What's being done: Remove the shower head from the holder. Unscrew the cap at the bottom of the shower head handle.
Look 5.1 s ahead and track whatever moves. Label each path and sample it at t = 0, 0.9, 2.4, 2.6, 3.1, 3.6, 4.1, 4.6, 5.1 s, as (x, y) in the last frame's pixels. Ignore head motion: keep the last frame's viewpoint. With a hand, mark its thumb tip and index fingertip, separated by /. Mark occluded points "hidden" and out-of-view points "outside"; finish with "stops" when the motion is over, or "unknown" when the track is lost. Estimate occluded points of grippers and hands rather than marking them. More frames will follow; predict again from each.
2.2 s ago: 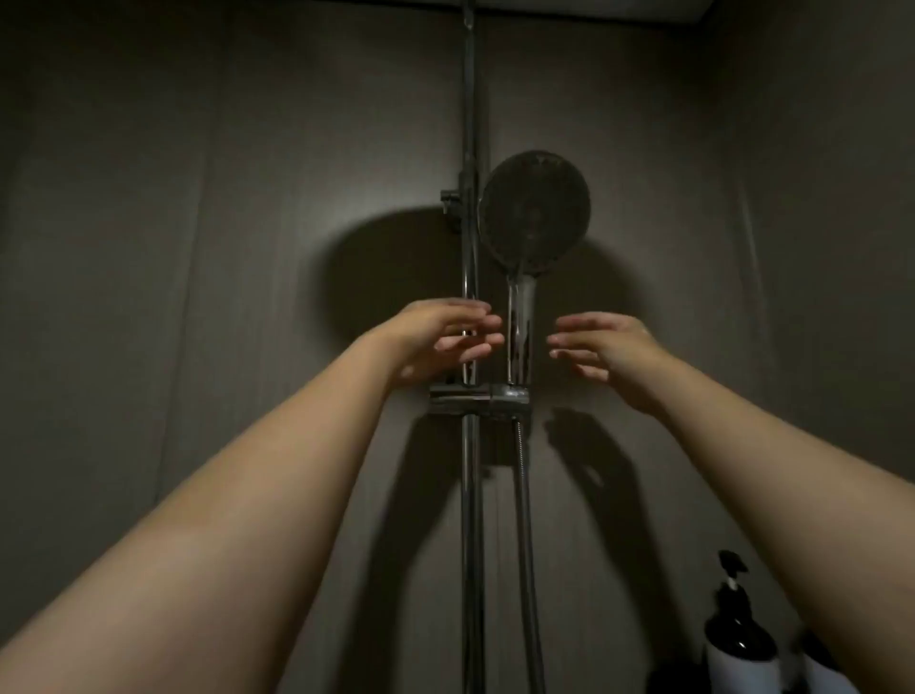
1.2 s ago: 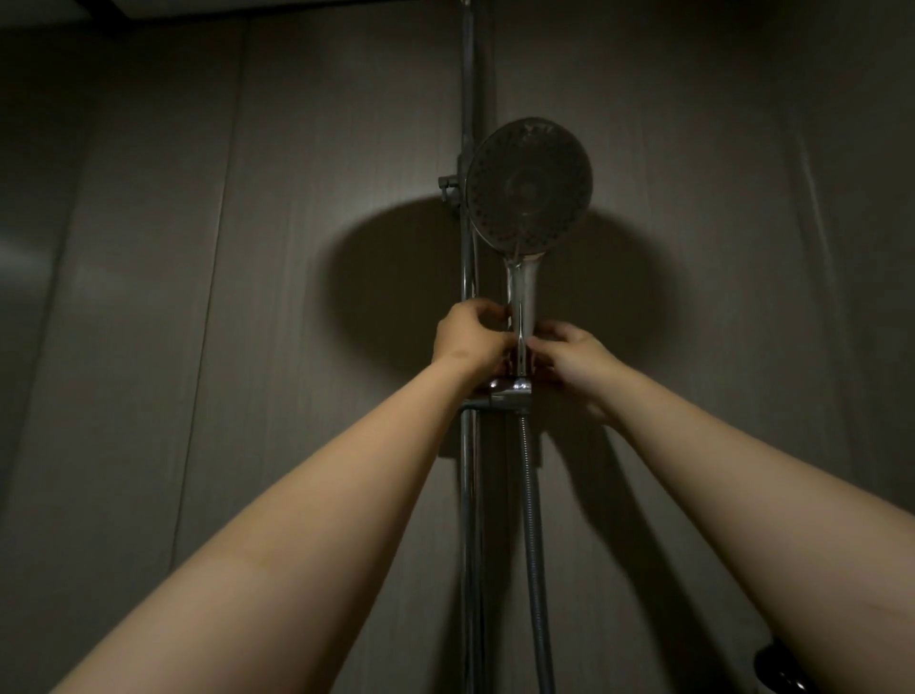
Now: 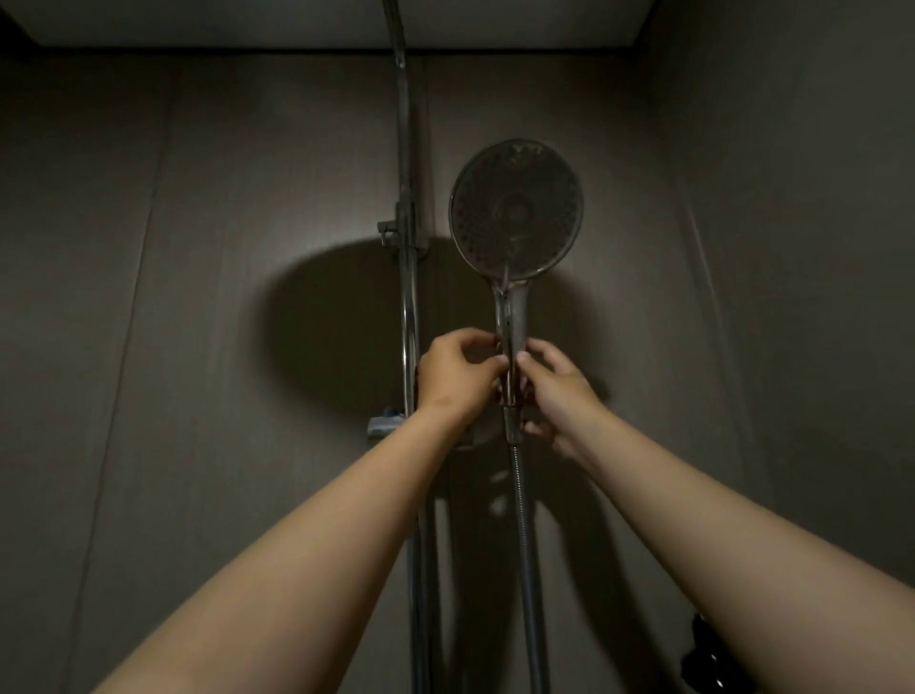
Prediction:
chrome handheld shower head: (516, 213) (452, 529) hidden hidden hidden hidden hidden hidden hidden
metal shower hose with chrome end cap: (512, 425) outside hidden hidden hidden hidden hidden hidden hidden
left hand: (505, 357)/(502, 339) outside unknown
right hand: (517, 352)/(511, 337) outside unknown

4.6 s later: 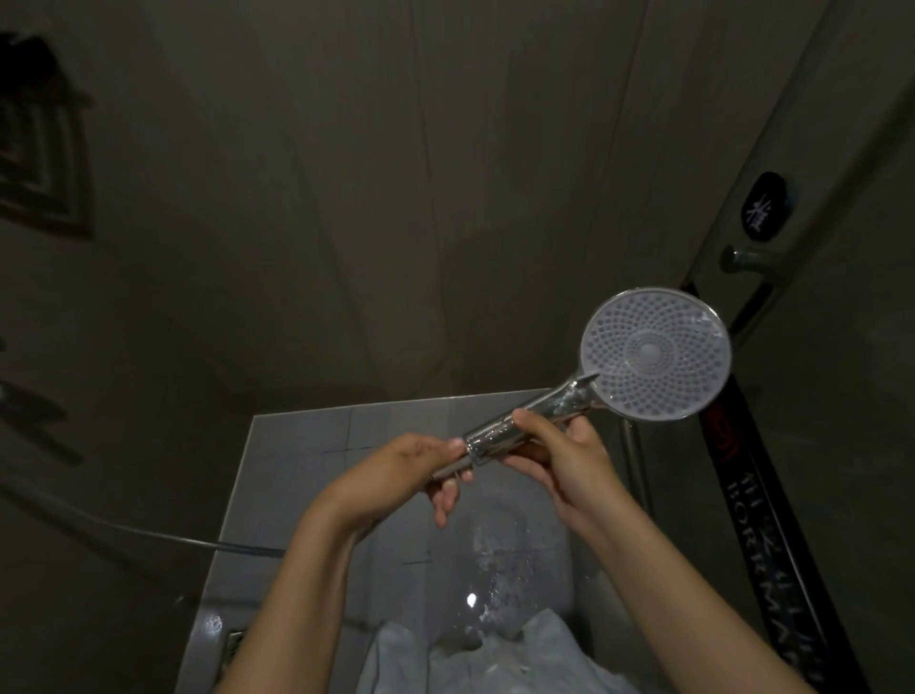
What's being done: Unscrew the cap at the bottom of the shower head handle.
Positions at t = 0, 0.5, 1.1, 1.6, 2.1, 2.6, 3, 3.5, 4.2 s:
chrome handheld shower head: (650, 352) (653, 360) (656, 361) (654, 362) (651, 361) (707, 298) (733, 272) (726, 291) (704, 301)
metal shower hose with chrome end cap: (453, 465) (448, 461) (452, 464) (446, 459) (454, 461) (453, 402) (458, 380) (444, 404) (429, 421)
left hand: (467, 440)/(474, 480) (464, 489)/(454, 457) (453, 440)/(468, 471) (461, 479)/(454, 457) (457, 460)/(464, 476) (471, 417)/(461, 387) (455, 378)/(465, 380) (465, 421)/(454, 389) (463, 444)/(448, 405)
right hand: (513, 410)/(523, 405) (506, 418)/(512, 411) (512, 417)/(519, 412) (511, 415)/(522, 410) (512, 417)/(525, 410) (539, 353)/(541, 344) (550, 334)/(550, 314) (542, 352)/(541, 330) (525, 367)/(522, 345)

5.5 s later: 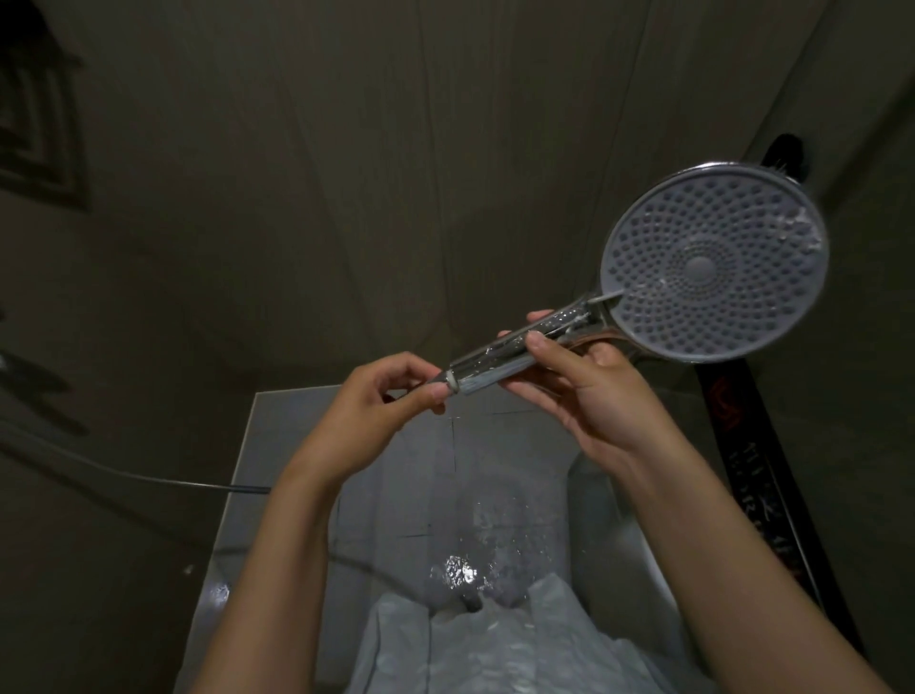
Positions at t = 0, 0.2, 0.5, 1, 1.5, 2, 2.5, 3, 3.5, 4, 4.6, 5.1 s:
chrome handheld shower head: (699, 269) (698, 269) (699, 275) (697, 277) (699, 278) (686, 281) (676, 285) (681, 285) (680, 288) (729, 273) (680, 267) (643, 273)
metal shower hose with chrome end cap: (440, 382) (442, 385) (439, 388) (434, 390) (435, 391) (437, 391) (424, 403) (436, 395) (427, 400) (389, 387) (409, 377) (398, 372)
left hand: (448, 388)/(448, 389) (443, 376)/(450, 394) (452, 399)/(458, 374) (458, 406)/(447, 403) (434, 367)/(447, 407) (443, 395)/(430, 409) (433, 373)/(440, 414) (435, 393)/(439, 415) (442, 423)/(434, 393) (399, 398)/(396, 398) (414, 380)/(418, 386) (404, 369)/(417, 384)
right hand: (523, 339)/(524, 320) (527, 338)/(525, 319) (528, 339)/(529, 319) (530, 340)/(530, 323) (528, 341)/(527, 319) (524, 343)/(523, 326) (517, 347)/(516, 330) (523, 347)/(521, 329) (523, 349)/(522, 330) (559, 327)/(559, 313) (541, 344)/(543, 324) (535, 346)/(536, 330)

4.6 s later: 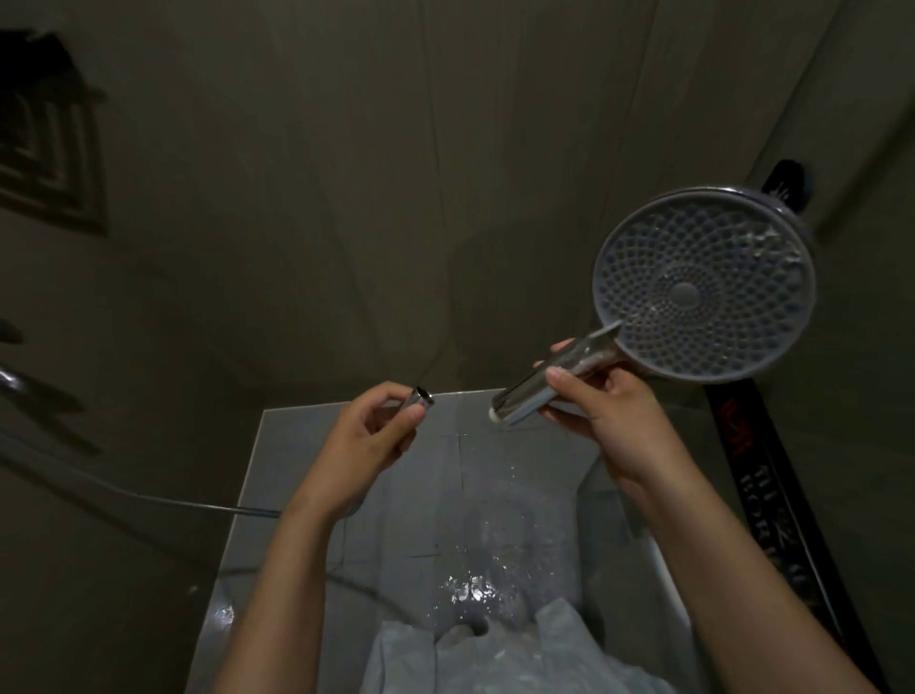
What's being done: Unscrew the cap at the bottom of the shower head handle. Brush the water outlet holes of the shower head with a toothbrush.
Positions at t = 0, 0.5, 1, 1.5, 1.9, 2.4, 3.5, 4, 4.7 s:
chrome handheld shower head: (685, 293) (648, 298) (599, 291) (567, 315) (521, 274) (320, 171) outside outside outside
metal shower hose with chrome end cap: (416, 402) (405, 397) (409, 401) (485, 383) (452, 366) (284, 305) outside outside outside
white toothbrush: hidden hidden hidden hidden (37, 28) (37, 28) (37, 28) (37, 28) (15, 26)
left hand: (421, 404)/(425, 411) (411, 393)/(424, 408) (454, 416)/(430, 419) (536, 434)/(520, 390) (507, 405)/(473, 384) (353, 316)/(313, 316) outside outside outside
right hand: (547, 369)/(549, 349) (542, 371)/(543, 355) (532, 378)/(537, 349) (507, 398)/(502, 367) (477, 390)/(476, 360) (310, 322)/(317, 295) outside (10, 2)/outside (37, 21)/(44, 25)

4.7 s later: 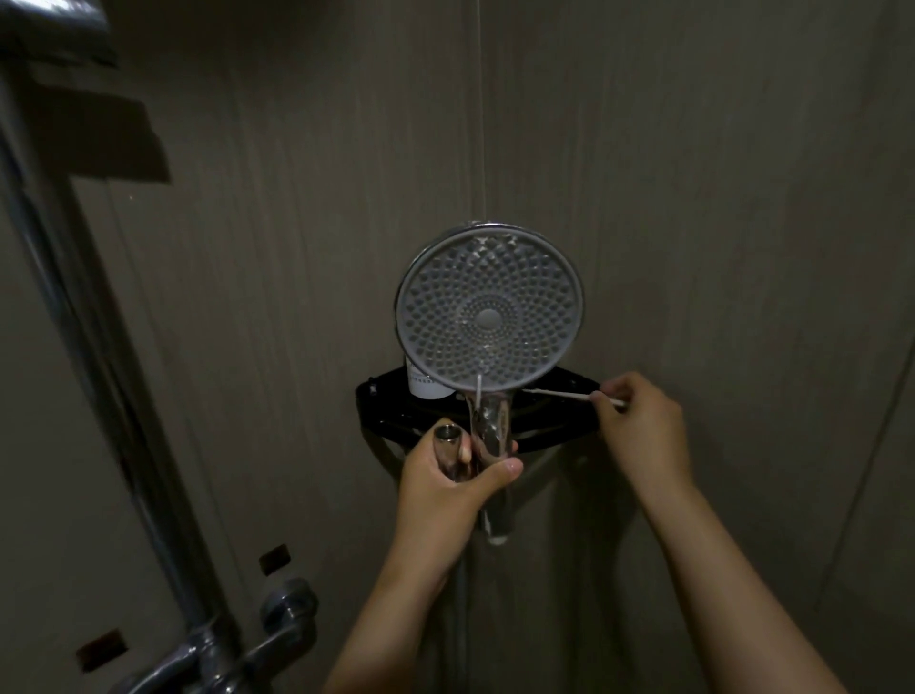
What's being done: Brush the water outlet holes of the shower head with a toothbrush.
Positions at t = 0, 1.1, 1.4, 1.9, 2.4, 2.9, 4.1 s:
chrome handheld shower head: (488, 318) (490, 375) hidden hidden hidden hidden hidden
metal shower hose with chrome end cap: (448, 446) outside hidden hidden hidden hidden hidden
white toothbrush: (569, 395) (753, 637) hidden hidden hidden hidden hidden
left hand: (518, 465)/(505, 452) outside unknown
right hand: (598, 392)/(601, 393) (849, 633)/(816, 636) unknown

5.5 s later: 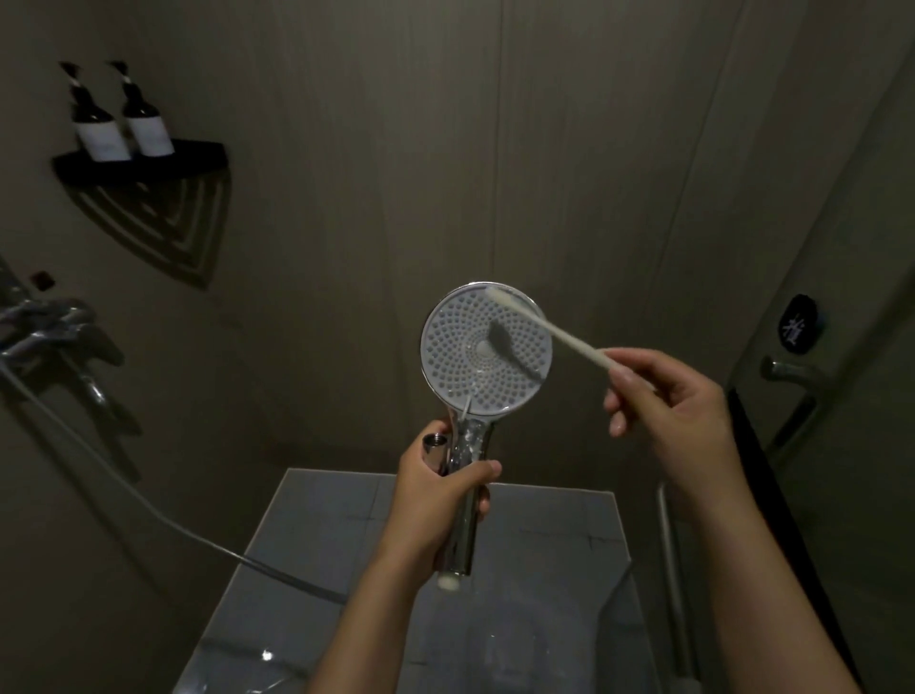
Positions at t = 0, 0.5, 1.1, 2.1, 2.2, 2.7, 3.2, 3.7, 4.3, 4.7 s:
chrome handheld shower head: (485, 348) (482, 348) (462, 346) (455, 342) (448, 338) (450, 340) (445, 336) (442, 337) (434, 341) (427, 339)
metal shower hose with chrome end cap: (435, 448) (432, 452) (414, 449) (414, 447) (408, 445) (408, 444) (408, 440) (405, 440) (400, 444) (391, 445)
white toothbrush: (566, 338) (615, 328) (555, 354) (598, 357) (601, 344) (544, 372) (555, 362) (550, 375) (517, 402) (538, 402)
left hand: (498, 464)/(477, 442) (497, 465)/(477, 440) (481, 462)/(462, 444) (477, 456)/(454, 435) (475, 452)/(450, 436) (473, 452)/(447, 435) (471, 447)/(444, 433) (468, 446)/(441, 425) (465, 448)/(438, 426) (456, 447)/(428, 425)
right hand: (612, 367)/(597, 355) (648, 358)/(634, 345) (596, 380)/(581, 379) (622, 388)/(609, 384) (624, 385)/(613, 379) (579, 401)/(567, 410) (584, 399)/(575, 406) (584, 407)/(573, 416) (546, 435)/(542, 446) (568, 437)/(561, 446)

